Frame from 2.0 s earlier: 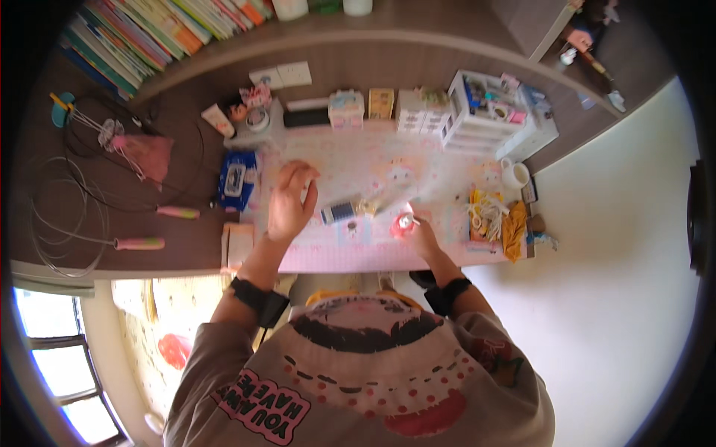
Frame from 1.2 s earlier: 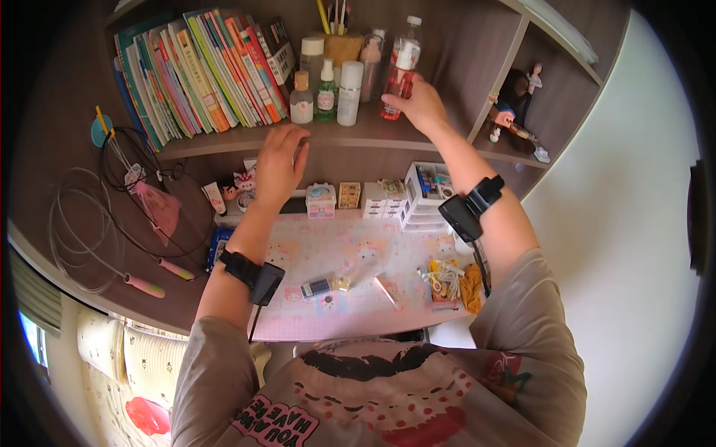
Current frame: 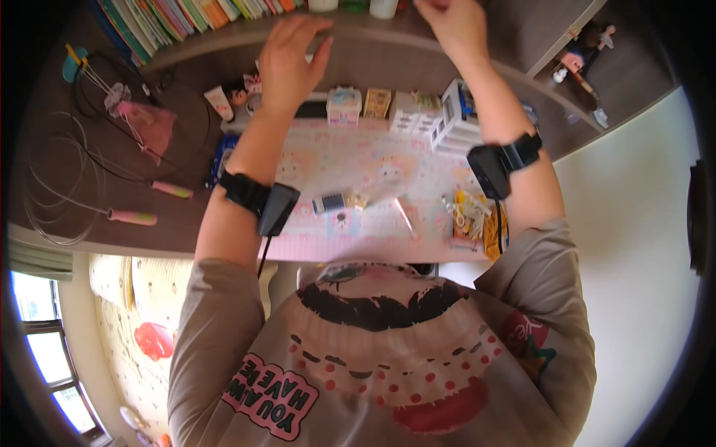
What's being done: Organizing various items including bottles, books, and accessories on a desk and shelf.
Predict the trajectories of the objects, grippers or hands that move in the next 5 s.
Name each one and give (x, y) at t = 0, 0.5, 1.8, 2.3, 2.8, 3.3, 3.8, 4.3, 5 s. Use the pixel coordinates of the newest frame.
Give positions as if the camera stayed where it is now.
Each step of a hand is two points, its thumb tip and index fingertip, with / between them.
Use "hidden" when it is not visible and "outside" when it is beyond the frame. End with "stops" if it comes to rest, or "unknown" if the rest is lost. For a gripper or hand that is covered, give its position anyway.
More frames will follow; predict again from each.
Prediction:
square glass perfume bottle: (357, 201) (357, 201) (472, 14) (439, 3) outside stops
clear rectangular case with dark contents: (329, 203) (329, 203) (340, 180) (331, 168) (332, 167) (378, 87) (454, 35) hidden hidden
left hand: (332, 37)/(334, 23) (324, 91)/(328, 80) (330, 194)/(332, 173) (323, 186)/(324, 155) (322, 184)/(324, 152) (358, 108)/(365, 67) (432, 47)/(439, 23) (426, 31)/(433, 21) (343, 219)/(342, 208)
right hand: (424, 3)/outside (379, 198)/(377, 177) (460, 30)/(468, 15) (433, 11)/(440, 1) (432, 14)/outside (450, 22)/(451, 6) (468, 20)/(464, 16) (465, 13)/(467, 11) (443, 105)/(436, 97)

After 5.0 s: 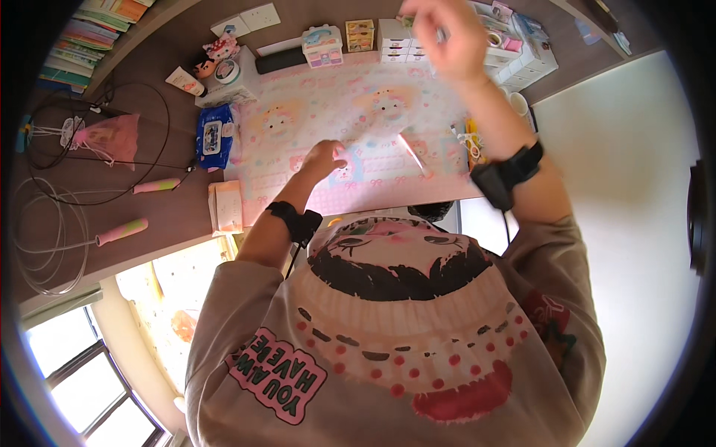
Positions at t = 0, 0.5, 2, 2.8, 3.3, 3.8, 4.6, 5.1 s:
pink makeup brush: (413, 153) (407, 152) (403, 128) (456, 54) hidden hidden hidden hidden
left hand: (344, 164)/(341, 152) (339, 168)/(337, 160) (110, 61)/(110, 58) (421, 82)/(422, 68) outside unknown
right hand: (420, 18)/(408, 10) (413, 166)/(417, 154) (407, 144)/(410, 136) (444, 67)/(447, 44) unknown

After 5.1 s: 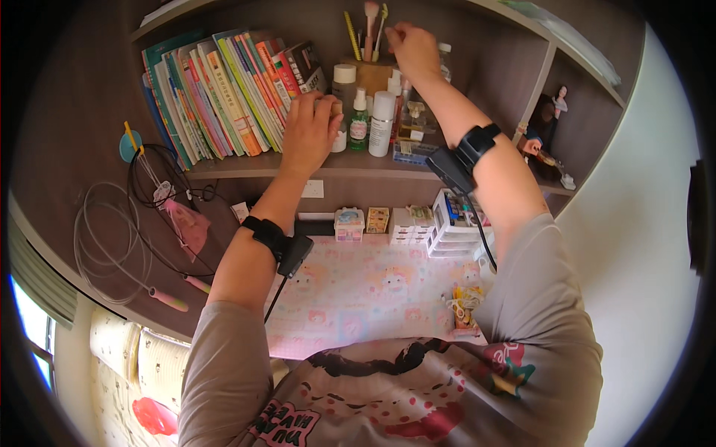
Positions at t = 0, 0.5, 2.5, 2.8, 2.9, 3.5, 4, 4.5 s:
coiled white cable: (464, 307) (464, 307) (441, 304) (435, 305) (430, 303) (432, 292) (418, 296) (405, 300)
clear plastic pouch with pink strip: hidden (474, 315) (437, 316) (432, 318) (428, 317) (432, 317) (426, 309) (430, 299)
stack of yellow face mask packets: (465, 312) (465, 312) (445, 303) (442, 305) (437, 304) (439, 298) stops
left hand: (337, 116)/(333, 99) (344, 135)/(340, 119) (431, 306)/(422, 306) (426, 309)/(418, 305) (420, 311)/(412, 303) (440, 303)/(435, 273) (430, 310)/(432, 282) (414, 305)/(417, 292)
right hand: (384, 33)/(389, 38) (485, 249)/(486, 249) (452, 325)/(461, 321) (450, 322)/(455, 321) (447, 320)/(448, 320) (450, 319)/(455, 312) (427, 315)/(432, 301) (435, 309)/(440, 306)

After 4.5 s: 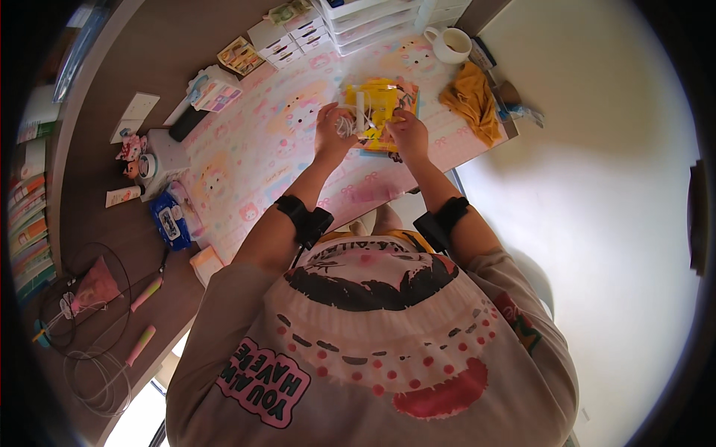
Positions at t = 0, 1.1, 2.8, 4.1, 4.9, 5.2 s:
coiled white cable: (348, 124) (271, 130) stops
clear plastic pouch with pink strip: (375, 116) (360, 117) (356, 111) (294, 129) stops
stack of yellow face mask packets: (381, 113) (381, 113) (381, 113) (374, 113) (367, 127) (373, 129)
left hand: (355, 136)/(350, 118) (355, 187)/(371, 176) (358, 133)/(356, 112) (345, 114)/(341, 118) (336, 129)/(331, 121) (352, 129)/(345, 125)
right hand: (390, 126)/(395, 118) (403, 192)/(407, 192) (412, 126)/(426, 116) (406, 128)/(415, 120) (407, 133)/(414, 122) (404, 135)/(412, 121)

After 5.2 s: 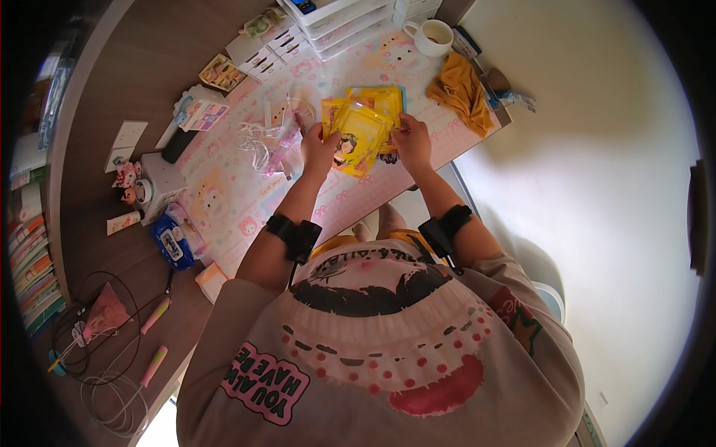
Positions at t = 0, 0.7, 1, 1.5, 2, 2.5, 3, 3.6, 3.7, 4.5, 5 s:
stack of yellow face mask packets: (360, 132) (351, 134) (352, 134) (342, 140) (354, 141) (367, 141) (334, 150) (364, 147) (376, 141) (296, 192) (309, 210)
cartoon sticker sheet: (388, 158) (383, 162) (384, 162) (367, 175) (381, 177) (379, 182) (356, 193) (314, 163) (310, 162) (246, 202) (246, 202)
light blue rectangular frame: (396, 105) (389, 113) (390, 112) (395, 126) (396, 124) (400, 125) (403, 115) stops
left hand: (339, 135)/(332, 131) (336, 142)/(320, 128) (336, 143)/(322, 129) (317, 148)/(311, 130) (335, 149)/(332, 138) (357, 155)/(357, 141) (319, 162)/(321, 147) (300, 167)/(306, 160) (285, 170)/(291, 163) (278, 205)/(266, 191) (309, 209)/(297, 191)
right hand: (393, 134)/(400, 119) (401, 135)/(406, 119) (407, 131)/(414, 119) (408, 130)/(417, 123) (403, 136)/(405, 129) (409, 141)/(412, 131) (362, 136)/(373, 115) (376, 148)/(366, 136) (387, 147)/(376, 135) (307, 193)/(297, 175) (314, 205)/(301, 192)

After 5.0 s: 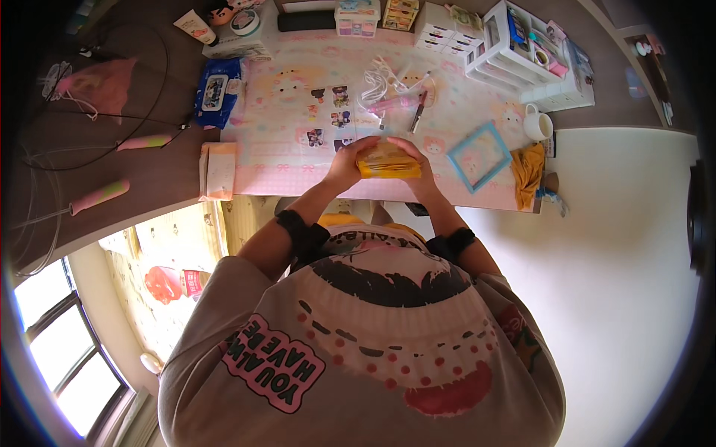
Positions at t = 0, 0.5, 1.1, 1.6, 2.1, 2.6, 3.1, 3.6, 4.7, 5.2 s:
stack of yellow face mask packets: (388, 163) (385, 156) (384, 157) (368, 161) (363, 158) (362, 147) (407, 171) (496, 195) (482, 182) (469, 158)
cartoon sticker sheet: (329, 117) (329, 117) (329, 117) (330, 115) (325, 119) (328, 101) (382, 142) (471, 148) (476, 147) (462, 150)
left hand: (376, 164)/(379, 142) (377, 159)/(381, 143) (376, 165)/(374, 146) (311, 144)/(296, 138) (310, 141)/(307, 138) (334, 140)/(337, 125) (355, 133)/(359, 117) (433, 141)/(437, 140) (445, 148)/(435, 140) (454, 154)/(448, 141)
right hand: (389, 163)/(389, 145) (385, 160)/(389, 144) (386, 161)/(388, 147) (371, 159)/(370, 150) (369, 156)/(368, 146) (372, 151)/(367, 133) (416, 174)/(412, 154) (503, 200)/(499, 185) (491, 183)/(489, 176) (471, 154)/(477, 153)

